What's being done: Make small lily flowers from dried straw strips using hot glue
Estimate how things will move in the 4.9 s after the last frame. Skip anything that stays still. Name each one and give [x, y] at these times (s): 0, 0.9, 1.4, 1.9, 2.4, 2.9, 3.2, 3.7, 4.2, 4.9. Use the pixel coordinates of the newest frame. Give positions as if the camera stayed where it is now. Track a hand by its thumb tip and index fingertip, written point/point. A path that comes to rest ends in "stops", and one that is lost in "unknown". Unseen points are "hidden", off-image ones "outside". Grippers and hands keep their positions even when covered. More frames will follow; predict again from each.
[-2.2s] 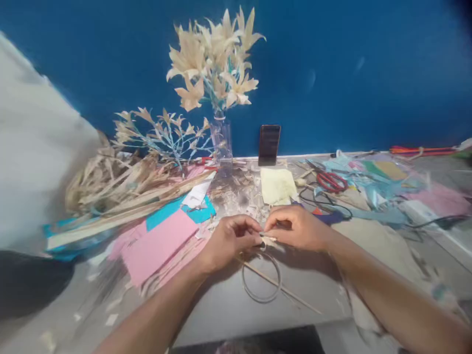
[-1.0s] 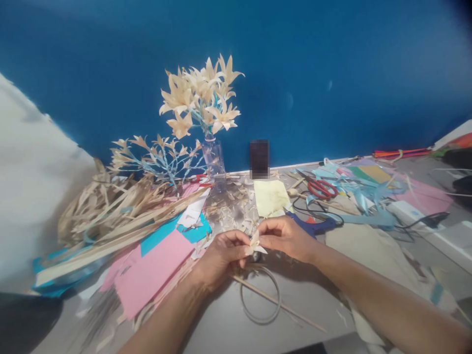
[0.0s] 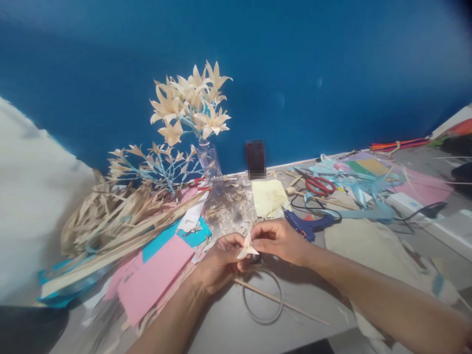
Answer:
small straw lily flower: [247, 249] [252, 256] [251, 253] [253, 250] [253, 243] [250, 244] [249, 248] [264, 228] [280, 223] [281, 218]
blue hot glue gun: [306, 226] [306, 226] [306, 226] [306, 226] [306, 226] [306, 226] [297, 227] [309, 218] [322, 230] [325, 232]
left hand: [250, 252]/[246, 252] [250, 258]/[253, 248] [249, 254]/[245, 252] [250, 257]/[250, 241] [253, 247]/[251, 243] [252, 248]/[251, 249] [254, 254]/[249, 259] [267, 234]/[260, 236] [280, 229]/[276, 231] [283, 230]/[277, 230]
right hand: [251, 247]/[250, 247] [258, 259]/[262, 266] [255, 238]/[257, 255] [255, 241]/[258, 243] [249, 239]/[255, 238] [258, 255]/[258, 252] [309, 222]/[304, 226] [312, 221]/[305, 214] [313, 237]/[311, 234] [314, 234]/[311, 232]

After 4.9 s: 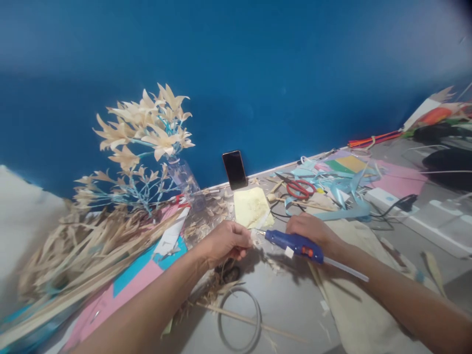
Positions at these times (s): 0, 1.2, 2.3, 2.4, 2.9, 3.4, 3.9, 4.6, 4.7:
small straw lily flower: [252, 232] hidden [233, 288] [233, 288] [220, 271] [225, 278] [223, 263] [219, 261] [222, 263]
blue hot glue gun: [294, 244] hidden hidden hidden hidden [261, 244] stops
left hand: [255, 246]/[249, 246] [228, 271]/[223, 241] [225, 287]/[232, 289] [225, 287]/[232, 291] [218, 283]/[216, 279] [224, 282]/[225, 280] [223, 270]/[221, 276] [221, 266]/[219, 269] [223, 269]/[222, 271]
right hand: [289, 245]/[288, 242] [248, 246]/[257, 249] [242, 280]/[251, 284] [242, 281]/[250, 285] [232, 260]/[233, 259] [219, 275]/[236, 277] [225, 261]/[232, 268] [233, 271]/[233, 278] [233, 271]/[233, 275]

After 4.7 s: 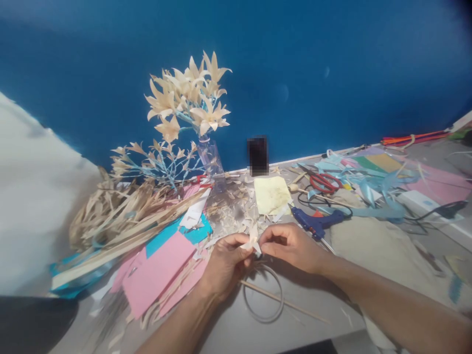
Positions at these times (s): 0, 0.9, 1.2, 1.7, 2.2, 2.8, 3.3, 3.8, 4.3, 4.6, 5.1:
small straw lily flower: [252, 241] [258, 245] [259, 246] [261, 245] [262, 239] [259, 240] [255, 240] [250, 235] [253, 238] stops
left hand: [256, 245]/[252, 247] [260, 249]/[257, 252] [260, 247]/[256, 253] [259, 248]/[256, 250] [257, 242]/[252, 243] [250, 242]/[252, 256] [253, 244]/[253, 254] [248, 238]/[249, 253] [254, 244]/[256, 251] [252, 245]/[254, 250] [254, 245]/[257, 262]
right hand: [263, 249]/[261, 253] [259, 252]/[262, 251] [262, 251]/[265, 252] [269, 239]/[271, 244] [273, 227]/[277, 235] [271, 233]/[275, 241] [272, 230]/[274, 241] [270, 229]/[277, 242] [271, 227]/[276, 239] [270, 228]/[275, 239] [275, 217]/[276, 221]

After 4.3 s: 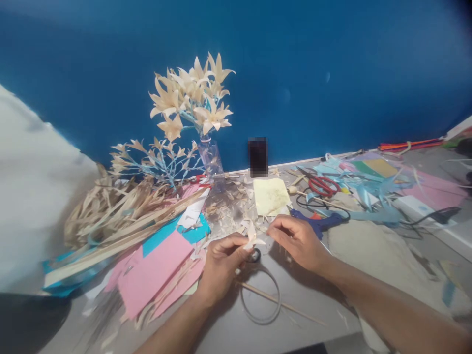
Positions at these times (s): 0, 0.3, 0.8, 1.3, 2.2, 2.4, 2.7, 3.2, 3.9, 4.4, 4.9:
small straw lily flower: [252, 239] [253, 240] [252, 240] [252, 244] [215, 214] [208, 209] [220, 219] [239, 243] [248, 226] [247, 218] [222, 224]
straw petal: hidden hidden hidden hidden hidden [237, 191] [236, 234] [252, 257] [271, 249] hidden hidden
left hand: [252, 245]/[255, 252] [250, 246]/[253, 251] [253, 246]/[256, 263] [251, 246]/[253, 261] [222, 223]/[227, 240] [212, 213]/[216, 220] [227, 228]/[225, 236] [248, 254]/[242, 259] [257, 236]/[253, 242] [255, 229]/[252, 233] [227, 232]/[224, 239]
right hand: [270, 228]/[275, 240] [269, 229]/[274, 240] [274, 218]/[275, 222] [267, 185]/[268, 195] [234, 173]/[238, 179] [239, 184]/[245, 191] [241, 227]/[246, 232] [271, 257]/[259, 253] [278, 248]/[275, 251] [275, 244]/[278, 250] [274, 253]/[273, 254]

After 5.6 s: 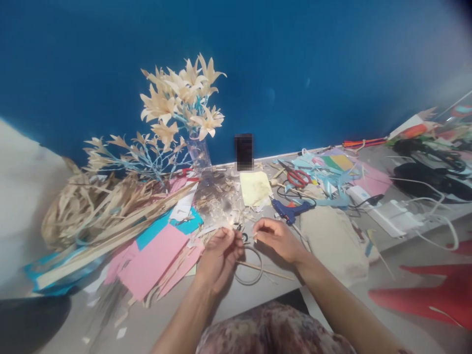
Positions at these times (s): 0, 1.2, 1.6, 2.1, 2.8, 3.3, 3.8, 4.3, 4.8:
small straw lily flower: [229, 222] [249, 222] [240, 211] [242, 205] stops
blue hot glue gun: [290, 210] [281, 206] [282, 211] [290, 208] [285, 226] [286, 225] [289, 225] [283, 228] [283, 220]
straw petal: hidden [259, 233] [250, 218] [250, 209] stops
left hand: [236, 231]/[234, 235] [258, 231]/[251, 235] [248, 218]/[240, 220] [248, 209]/[241, 212] [252, 209]/[245, 213] [250, 209]/[242, 213] [250, 209]/[242, 213] [250, 210]/[241, 214] [249, 212]/[242, 217]
right hand: [254, 235]/[254, 236] [289, 218]/[279, 212] [292, 212]/[285, 207] [295, 213]/[287, 202] [282, 228]/[283, 224] [279, 229]/[284, 226] [282, 224]/[285, 223] [279, 227]/[284, 228] [296, 220]/[284, 215]

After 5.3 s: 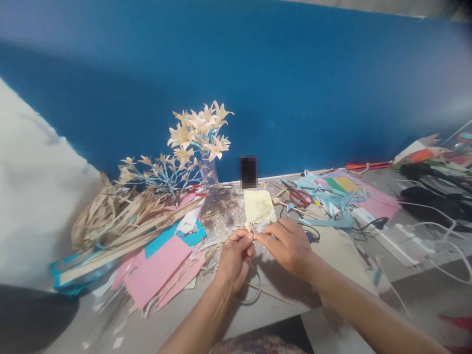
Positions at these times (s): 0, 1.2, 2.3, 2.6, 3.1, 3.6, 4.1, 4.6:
small straw lily flower: [249, 228] [254, 232] [259, 234] [259, 235] [255, 236] [263, 247] [264, 247] [259, 244]
left hand: [254, 235]/[248, 239] [259, 238]/[254, 244] [264, 242]/[263, 248] [263, 241]/[262, 250] [259, 244]/[258, 256] [261, 250]/[266, 252] [263, 249]/[267, 253] [257, 247]/[258, 253]
right hand: [263, 238]/[256, 237] [266, 241]/[260, 238] [262, 230]/[259, 231] [262, 231]/[258, 232] [270, 239]/[267, 233] [265, 246]/[269, 252] [264, 247]/[268, 251] [259, 251]/[265, 245]

